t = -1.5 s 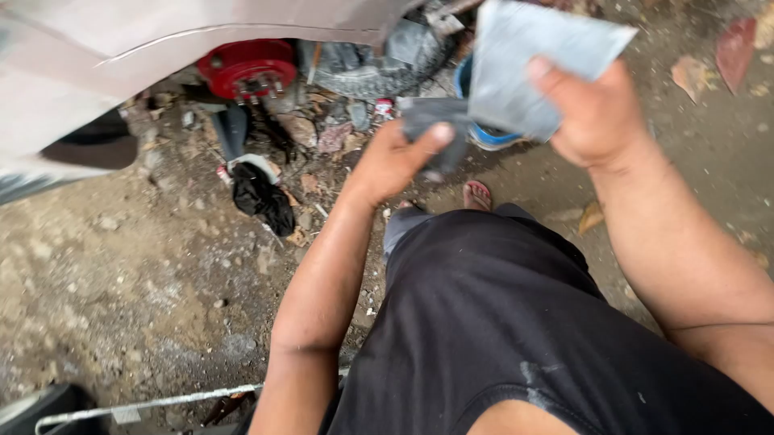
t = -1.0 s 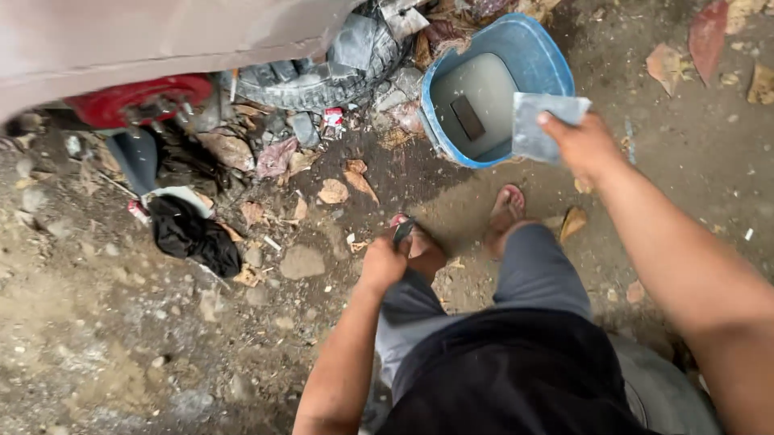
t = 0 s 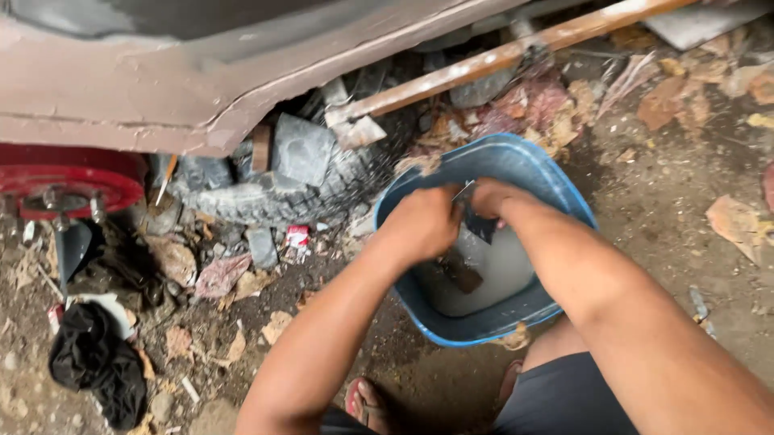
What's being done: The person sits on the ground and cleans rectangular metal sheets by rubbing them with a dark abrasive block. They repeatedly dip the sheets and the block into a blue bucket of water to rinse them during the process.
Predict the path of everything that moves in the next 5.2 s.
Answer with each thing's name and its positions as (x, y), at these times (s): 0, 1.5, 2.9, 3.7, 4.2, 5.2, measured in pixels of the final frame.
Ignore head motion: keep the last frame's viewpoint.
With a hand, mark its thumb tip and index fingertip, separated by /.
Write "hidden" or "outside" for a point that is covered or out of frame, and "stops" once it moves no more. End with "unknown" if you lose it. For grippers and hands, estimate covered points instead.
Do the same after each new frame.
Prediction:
light gray metal sheet: (481, 220) (432, 212) (458, 235) (470, 243) (482, 253) (489, 238)
dark gray metal sheet: (461, 196) (409, 246) (458, 260) (499, 263) (486, 287) (465, 251)
left hand: (453, 212)/(454, 205) (412, 272)/(414, 241) (468, 273)/(458, 236) (491, 287)/(499, 247) (474, 297)/(481, 262) (467, 272)/(468, 238)
right hand: (471, 206)/(483, 204) (443, 195)/(416, 196) (506, 201)/(450, 198) (550, 231)/(457, 205) (541, 249)/(467, 223) (510, 241)/(479, 221)

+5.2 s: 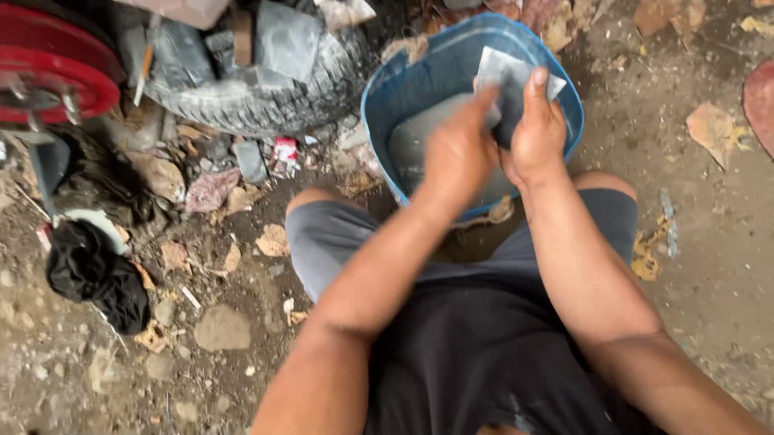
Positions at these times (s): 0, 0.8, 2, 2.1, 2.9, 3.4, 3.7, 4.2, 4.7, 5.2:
light gray metal sheet: (518, 91) (521, 115) (514, 114) (507, 105) (523, 117) (516, 124) (513, 105) (503, 99) (509, 95) (513, 89)
dark gray metal sheet: (490, 111) (468, 57) (500, 106) (514, 136) (505, 108) (466, 99) (485, 112) (512, 135) (517, 113) (515, 145)
left hand: (489, 136)/(495, 93) (477, 82)/(479, 58) (489, 130)/(497, 97) (495, 150)/(511, 115) (494, 126)/(503, 83) (463, 100)/(467, 76) (480, 126)/(482, 91) (507, 143)/(513, 106) (498, 133)/(511, 91) (495, 158)/(507, 115)
right hand: (543, 83)/(506, 80) (533, 105)/(503, 85) (528, 107)/(507, 91) (566, 86)/(518, 62) (547, 102)/(504, 105) (552, 102)/(523, 120) (517, 92)/(515, 90) (571, 96)/(498, 71) (555, 102)/(513, 93) (557, 98)/(522, 83)

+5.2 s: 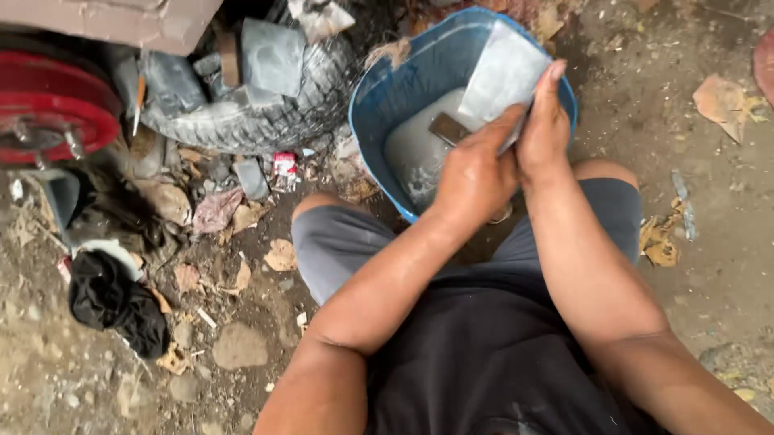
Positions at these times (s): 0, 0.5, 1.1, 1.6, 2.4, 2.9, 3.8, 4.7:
light gray metal sheet: (505, 73) (499, 66) (500, 63) (506, 89) (500, 101) (503, 94) (516, 70) (510, 98)
dark gray metal sheet: (513, 130) (482, 105) (499, 133) (461, 84) (475, 84) (431, 89) (498, 134) (518, 120)
left hand: (493, 146)/(502, 100) (487, 141)/(493, 99) (479, 154)/(491, 109) (460, 101)/(469, 66) (474, 112)/(494, 77) (452, 97)/(450, 88) (481, 150)/(499, 104) (491, 135)/(526, 94)
right hand: (551, 77)/(516, 66) (558, 69)/(509, 60) (566, 64)/(513, 53) (512, 96)/(501, 80) (493, 129)/(487, 105) (546, 86)/(508, 67) (545, 73)/(523, 78) (511, 128)/(508, 111)

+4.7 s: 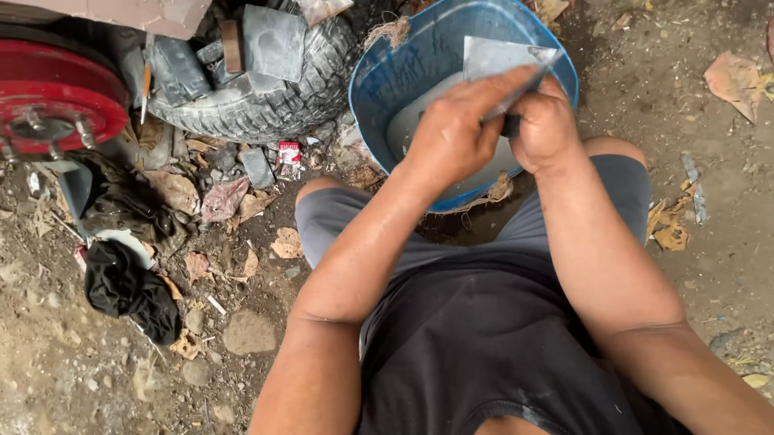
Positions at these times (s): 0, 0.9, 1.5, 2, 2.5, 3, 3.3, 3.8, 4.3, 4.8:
light gray metal sheet: (508, 73) (514, 69) (508, 57) (499, 75) (504, 75) (491, 72) (487, 65) (477, 70) (490, 66) (493, 78)
dark gray metal sheet: (515, 94) (489, 60) (480, 68) (505, 106) (495, 81) (508, 101) (504, 89) (498, 80) (470, 53) (436, 62)
left hand: (488, 112)/(522, 66) (480, 101)/(491, 55) (476, 101)/(489, 50) (493, 114)/(499, 71) (482, 94)/(487, 49) (489, 100)/(495, 61) (490, 113)/(495, 69) (480, 93)/(488, 47) (477, 83)/(481, 41) (441, 72)/(440, 42)
right hand: (510, 105)/(506, 87) (500, 114)/(493, 83) (503, 103)/(496, 68) (543, 58)/(507, 41) (538, 68)/(501, 70) (539, 58)/(503, 57) (538, 60)/(493, 62) (530, 54)/(484, 65) (521, 58)/(489, 57) (521, 60)/(495, 58)

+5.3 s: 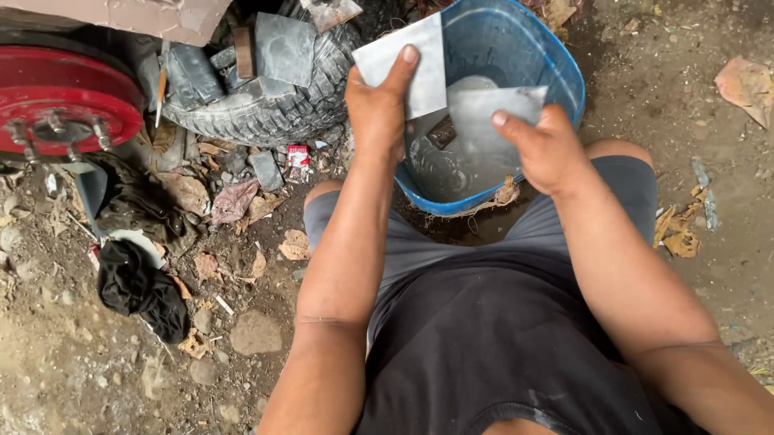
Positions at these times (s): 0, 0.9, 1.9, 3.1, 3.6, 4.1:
light gray metal sheet: (496, 121) (519, 86) (548, 66) (525, 79) (507, 89) (543, 69)
dark gray metal sheet: (404, 70) (438, 46) (449, 78) (450, 84) (449, 96) (462, 60)
left hand: (409, 56)/(388, 61) (451, 74)/(431, 59) (456, 75)/(472, 75) (470, 94)/(465, 75) (471, 114)/(470, 121) (496, 96)/(476, 52)
right hand: (500, 121)/(491, 106) (528, 79)/(525, 54) (540, 66)/(538, 46) (516, 84)/(506, 77) (500, 100)/(499, 75) (526, 90)/(528, 67)

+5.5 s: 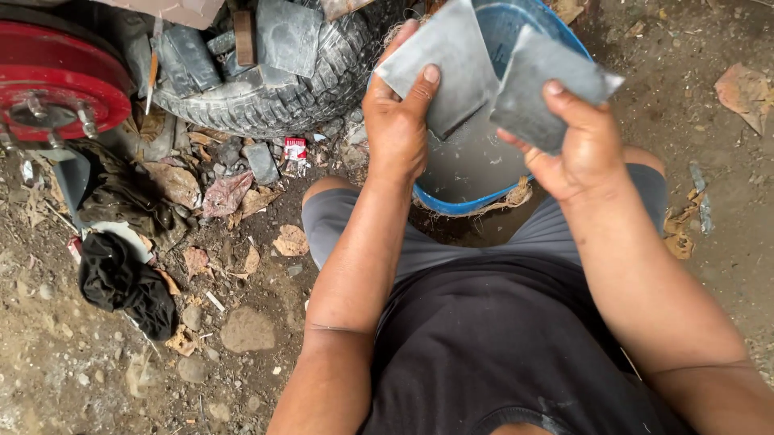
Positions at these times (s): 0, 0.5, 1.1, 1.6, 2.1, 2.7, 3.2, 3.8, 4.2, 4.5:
light gray metal sheet: (550, 91) (532, 74) (540, 81) (525, 94) (555, 71) (547, 70) (503, 121) (504, 116) (503, 110) (502, 107)
dark gray metal sheet: (440, 68) (443, 112) (453, 76) (459, 96) (445, 103) (404, 39) (421, 42) (441, 100) (438, 98) (469, 94)
left hand: (436, 76)/(420, 41) (458, 104)/(462, 101) (479, 96)/(477, 94) (475, 109)/(472, 130) (462, 113)/(464, 117) (423, 61)/(430, 34) (423, 34)/(399, 31) (431, 75)/(415, 70) (401, 55)/(466, 64) (462, 73)/(464, 42)
right hand: (549, 89)/(538, 64) (527, 80)/(521, 50) (520, 92)/(536, 51) (512, 102)/(516, 73) (550, 70)/(541, 38) (560, 64)/(540, 54) (502, 121)/(489, 102) (502, 107)/(498, 71) (504, 106)/(501, 75) (490, 113)/(487, 100)

